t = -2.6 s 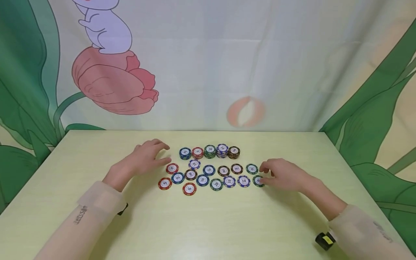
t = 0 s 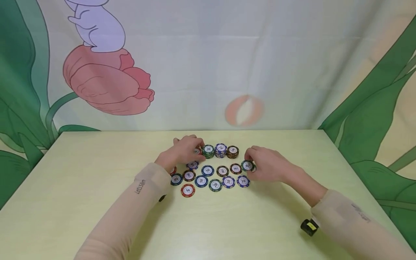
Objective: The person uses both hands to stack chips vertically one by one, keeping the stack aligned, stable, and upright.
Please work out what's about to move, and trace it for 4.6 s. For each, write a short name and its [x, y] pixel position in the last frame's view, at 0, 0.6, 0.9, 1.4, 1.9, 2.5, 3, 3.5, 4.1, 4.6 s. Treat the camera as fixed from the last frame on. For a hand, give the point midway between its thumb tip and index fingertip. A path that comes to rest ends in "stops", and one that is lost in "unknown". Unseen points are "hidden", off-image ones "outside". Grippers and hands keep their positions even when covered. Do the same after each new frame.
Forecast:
green poker chip: [248, 166] [230, 156] [224, 156] [219, 153] [212, 154] [209, 153] [214, 156] [215, 162] stops
right hand: [239, 163] [224, 154] [219, 153] [212, 151] [206, 153] [204, 152] [207, 154] [210, 161] stops

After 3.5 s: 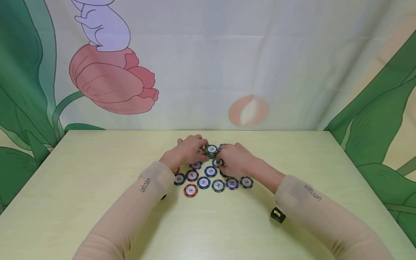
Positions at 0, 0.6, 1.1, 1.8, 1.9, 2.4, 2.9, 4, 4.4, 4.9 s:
green poker chip: [218, 162] [218, 164] [217, 165] [215, 155] [214, 154] [212, 151] stops
right hand: [213, 161] [214, 163] [214, 164] [212, 154] [212, 153] [210, 152] [210, 151] [222, 154] [241, 156] [245, 168]

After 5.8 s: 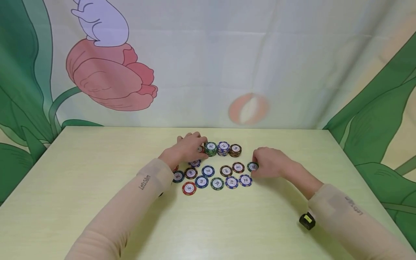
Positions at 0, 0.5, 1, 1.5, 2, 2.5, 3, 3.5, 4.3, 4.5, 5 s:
green poker chip: [253, 167] [248, 153] [230, 153] [217, 151] [211, 149] stops
right hand: [246, 165] [240, 153] [225, 151] [213, 150] [209, 150] [209, 149] [209, 148] [209, 148] [215, 166] [214, 174] [214, 180]

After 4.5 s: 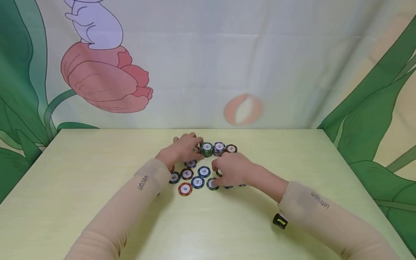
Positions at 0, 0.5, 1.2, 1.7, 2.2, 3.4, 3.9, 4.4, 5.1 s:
green poker chip: [213, 184] [213, 184] [213, 183] [214, 183] [215, 167] [208, 149] [208, 147] stops
right hand: [210, 174] [210, 180] [212, 180] [213, 179] [212, 164] [205, 149] stops

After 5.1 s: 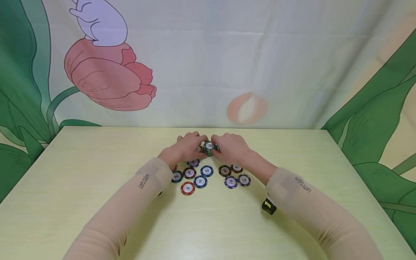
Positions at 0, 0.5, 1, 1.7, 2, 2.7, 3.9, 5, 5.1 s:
purple poker chip: [244, 181] [244, 181] [244, 181] [244, 181] [244, 181] [244, 179] [239, 165] [224, 149] [223, 148]
left hand: [204, 148] [203, 147] [203, 147] [208, 147] [211, 148] [213, 147] stops
right hand: [209, 147] [209, 147] [215, 152] [230, 162] [234, 170] [238, 176] [232, 162] [219, 149] [219, 149]

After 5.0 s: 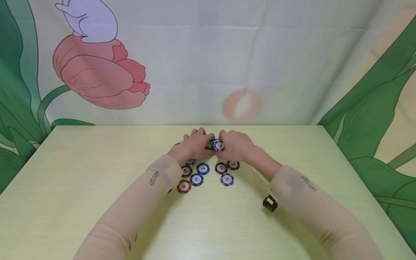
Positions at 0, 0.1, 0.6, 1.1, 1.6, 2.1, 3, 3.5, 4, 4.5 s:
right hand: [215, 146] [215, 146] [214, 144] [215, 144] [214, 142] [220, 161] [226, 172] stops

